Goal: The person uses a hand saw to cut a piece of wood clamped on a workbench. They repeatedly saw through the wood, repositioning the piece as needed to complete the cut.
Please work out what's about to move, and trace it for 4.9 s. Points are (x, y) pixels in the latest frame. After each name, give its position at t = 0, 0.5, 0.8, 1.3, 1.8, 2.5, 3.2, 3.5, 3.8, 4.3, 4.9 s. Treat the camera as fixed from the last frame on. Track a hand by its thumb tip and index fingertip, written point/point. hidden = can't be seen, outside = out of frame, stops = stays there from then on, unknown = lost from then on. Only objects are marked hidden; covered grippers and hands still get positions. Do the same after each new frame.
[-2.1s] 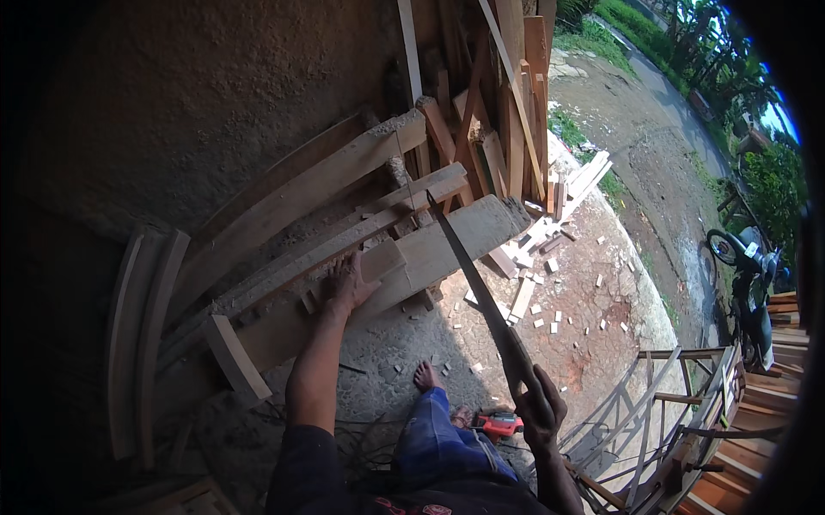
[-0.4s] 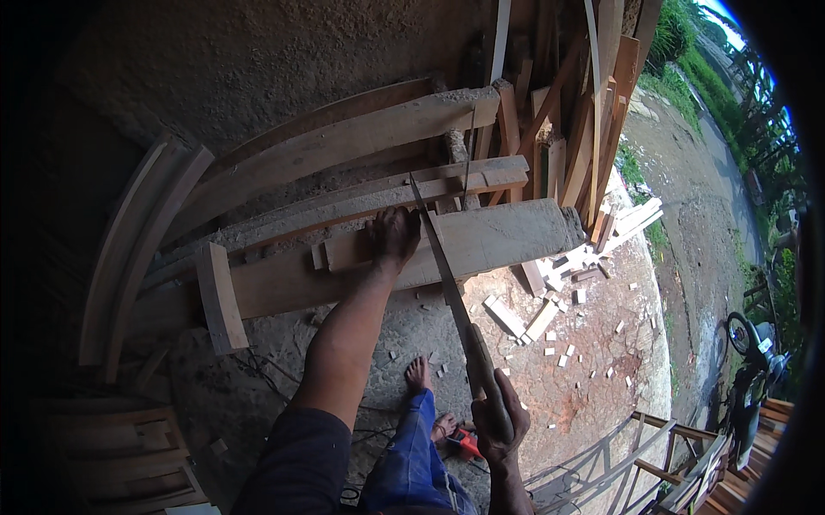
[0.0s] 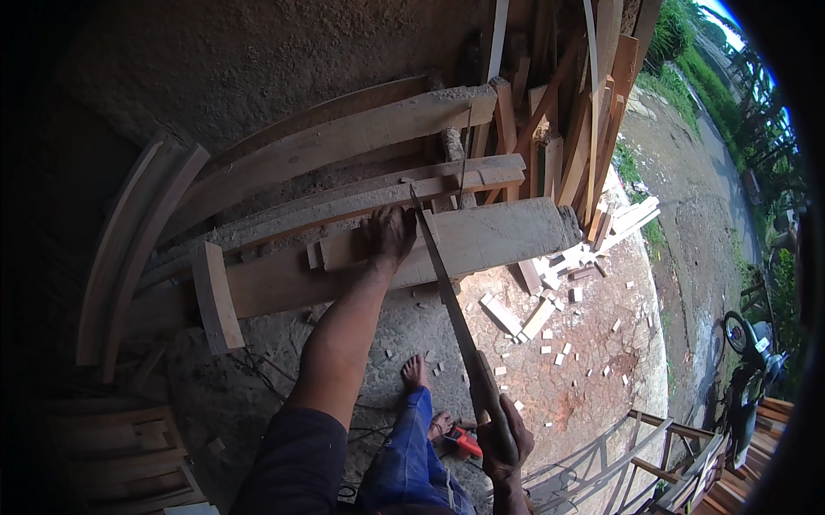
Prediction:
hand saw: (467, 341) (467, 345) (451, 276) (449, 271) (447, 259) (459, 341) (452, 291) (459, 345) (446, 263) (442, 258) (444, 293)
left hand: (411, 211)/(401, 217) (411, 212)/(402, 217) (414, 214)/(406, 218) (416, 215)/(408, 218) (418, 216)/(410, 215) (402, 210)/(397, 213) (411, 220)/(407, 217) (400, 216)/(396, 216) (408, 221)/(409, 216) (408, 220)/(408, 217) (391, 215)/(393, 214)
right hand: (478, 422)/(501, 393) (476, 427)/(500, 399) (457, 343)/(477, 311) (452, 327)/(472, 295) (450, 315)/(472, 282) (474, 434)/(497, 409) (461, 362)/(481, 334) (474, 437)/(492, 416) (453, 334)/(472, 305) (446, 330)/(466, 300) (452, 364)/(470, 340)

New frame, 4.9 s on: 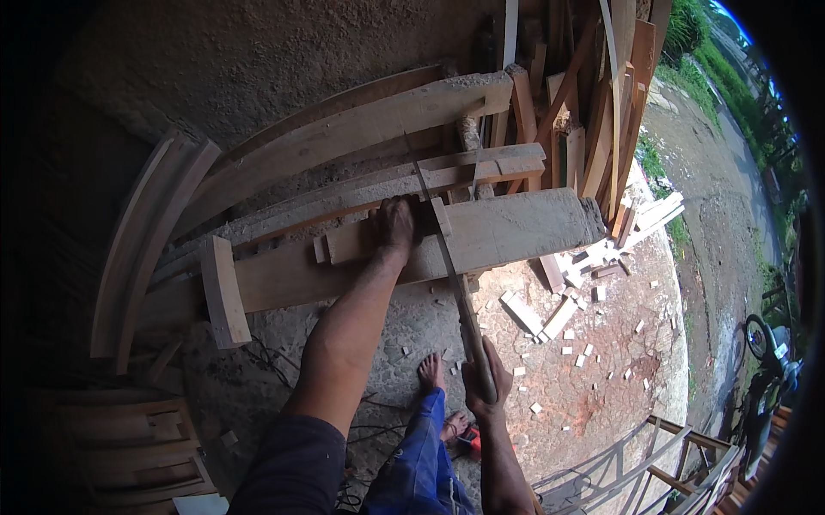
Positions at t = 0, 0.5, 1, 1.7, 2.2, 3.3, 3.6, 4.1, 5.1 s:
hand saw: (458, 290) (453, 271) (459, 277) (461, 256) (529, 306) (489, 362) (482, 358) (470, 333) (465, 302)
short wooden block with notched ends: (379, 234) (379, 234) (382, 233) (387, 232) (383, 233) (390, 271) (385, 264) (386, 264) (385, 252)
left hand: (406, 208)/(407, 207) (407, 211)/(407, 210) (410, 211)/(414, 207) (410, 211)/(414, 207) (429, 223)/(416, 194) (419, 276)/(418, 238) (418, 267)/(413, 244) (416, 265)/(411, 239) (410, 261)/(407, 228)
right hand: (464, 366)/(484, 341) (458, 348)/(480, 320) (462, 360)/(485, 333) (465, 340)/(486, 309) (518, 412)/(551, 387) (496, 455)/(523, 419) (487, 454)/(515, 416) (470, 411)/(496, 372) (472, 389)/(498, 351)

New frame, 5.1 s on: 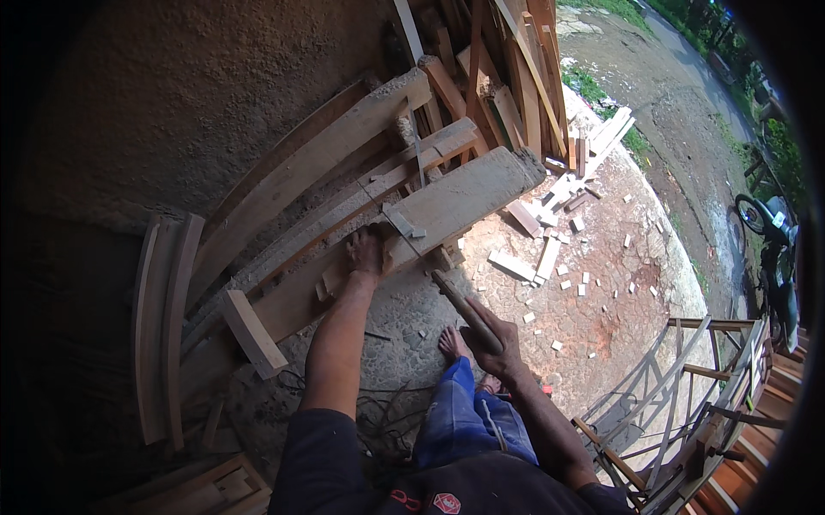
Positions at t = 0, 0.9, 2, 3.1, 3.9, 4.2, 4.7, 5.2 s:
hand saw: (432, 270) (502, 245) (454, 276) (449, 278) (451, 277) (450, 274) (438, 259) (428, 245)
short wooden block with notched ends: (365, 257) (409, 243) (367, 246) stops
left hand: (387, 257)/(375, 232) (423, 238)/(411, 205) (391, 216)/(382, 213) (386, 205)/(382, 211) stops
right hand: (463, 335)/(471, 298) (536, 346)/(556, 307) (488, 347)/(501, 317) (483, 348)/(495, 317) (489, 345)/(500, 315) (485, 341)/(499, 309) (469, 320)/(480, 287) (452, 295)/(460, 261)

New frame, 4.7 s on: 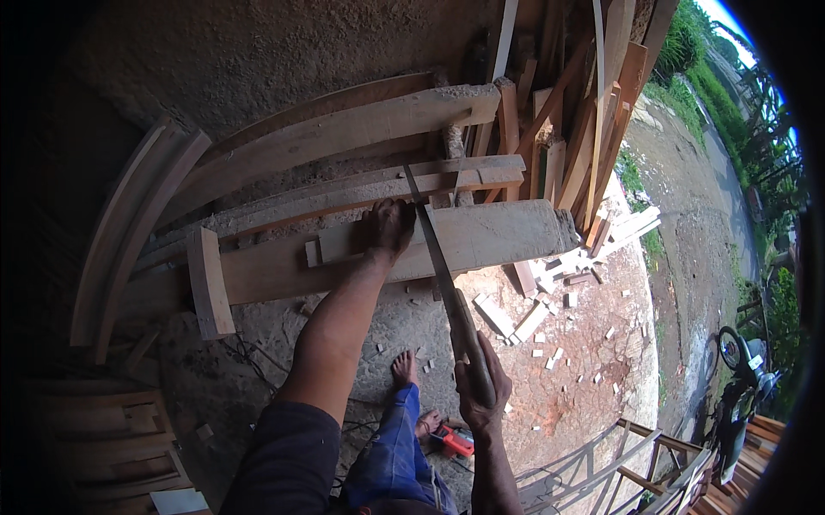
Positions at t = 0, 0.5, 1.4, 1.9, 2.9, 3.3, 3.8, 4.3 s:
hand saw: (449, 290) (444, 271) (453, 309) (450, 316) (449, 330) (453, 354) (456, 358) (449, 335)
right hand: (455, 368)/(481, 338) (448, 335)/(472, 302) (461, 391)/(486, 362) (458, 401)/(481, 375) (456, 406)/(474, 384) (459, 445)/(481, 428) (463, 438)/(478, 421) (455, 424)/(475, 404)

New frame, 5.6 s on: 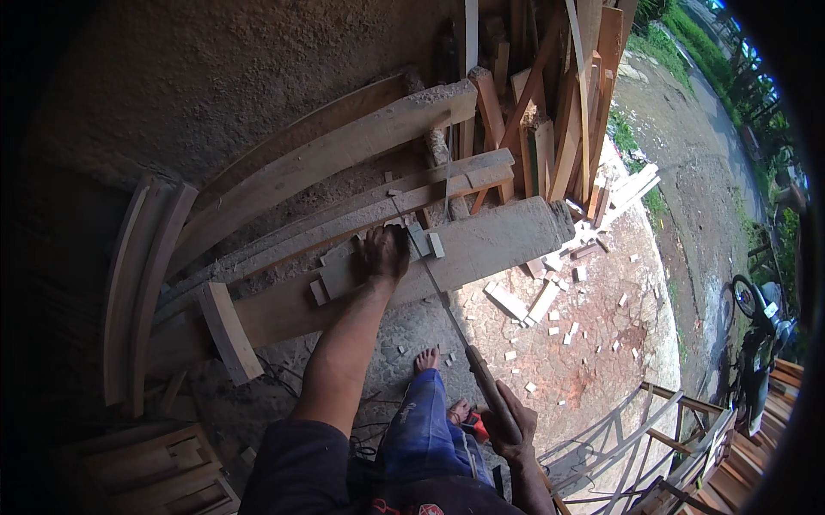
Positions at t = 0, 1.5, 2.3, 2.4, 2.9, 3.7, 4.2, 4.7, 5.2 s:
hand saw: (460, 335) (506, 339) (581, 388) (584, 407) (589, 419) (544, 327) (536, 372) (535, 359) (522, 361)
short wooden block with notched ends: (367, 264) (374, 256) (484, 281) (485, 323) (516, 316) (515, 274) stops
short reddish wooden block: (235, 331) (235, 331) hidden hidden hidden (226, 332) (245, 316) (318, 285) (384, 271)
left hand: (400, 238)/(390, 229) (420, 222)/(418, 224) (513, 300)/(508, 255) (526, 324)/(517, 289) (507, 302)/(492, 300) (278, 343)/(252, 334) (280, 325)/(254, 320) (312, 315)/(301, 287) (402, 279)/(390, 241)
right hand: (482, 417)/(498, 385) (500, 437)/(532, 407) (529, 475)/(570, 461) (532, 479)/(570, 469) (558, 494)/(566, 490) (582, 413)/(580, 400) (550, 458)/(574, 423) (533, 447)/(562, 416) (526, 435)/(548, 412)

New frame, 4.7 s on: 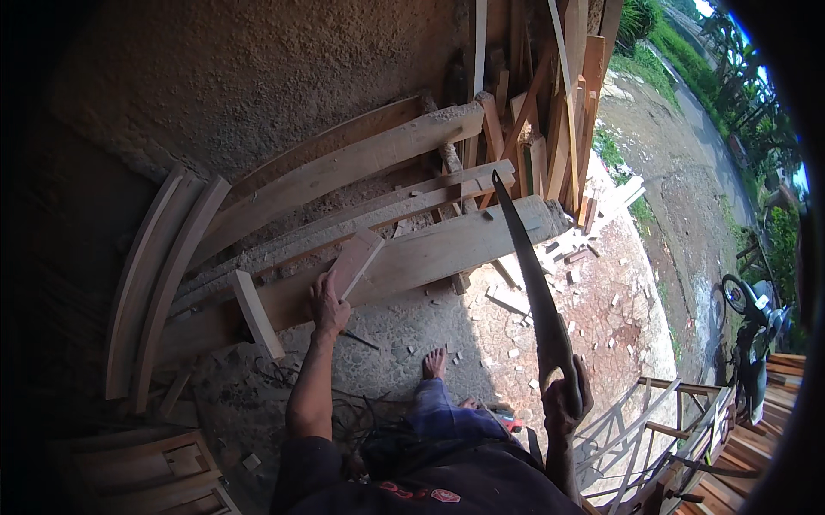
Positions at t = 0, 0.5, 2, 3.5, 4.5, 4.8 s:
hand saw: (544, 309) (532, 320) (483, 297) (473, 302) (466, 283) (484, 326)
short reddish wooden block: (351, 267) (416, 248) (402, 251) (402, 257) stops
left hand: (339, 299)/(331, 272) (422, 266)/(412, 233) (424, 229)/(418, 230) stops
right hand: (553, 386)/(573, 359) (543, 384)/(559, 365) (501, 363)/(516, 338) (489, 365)/(502, 341) (479, 333)/(490, 308) (501, 391)/(514, 366)

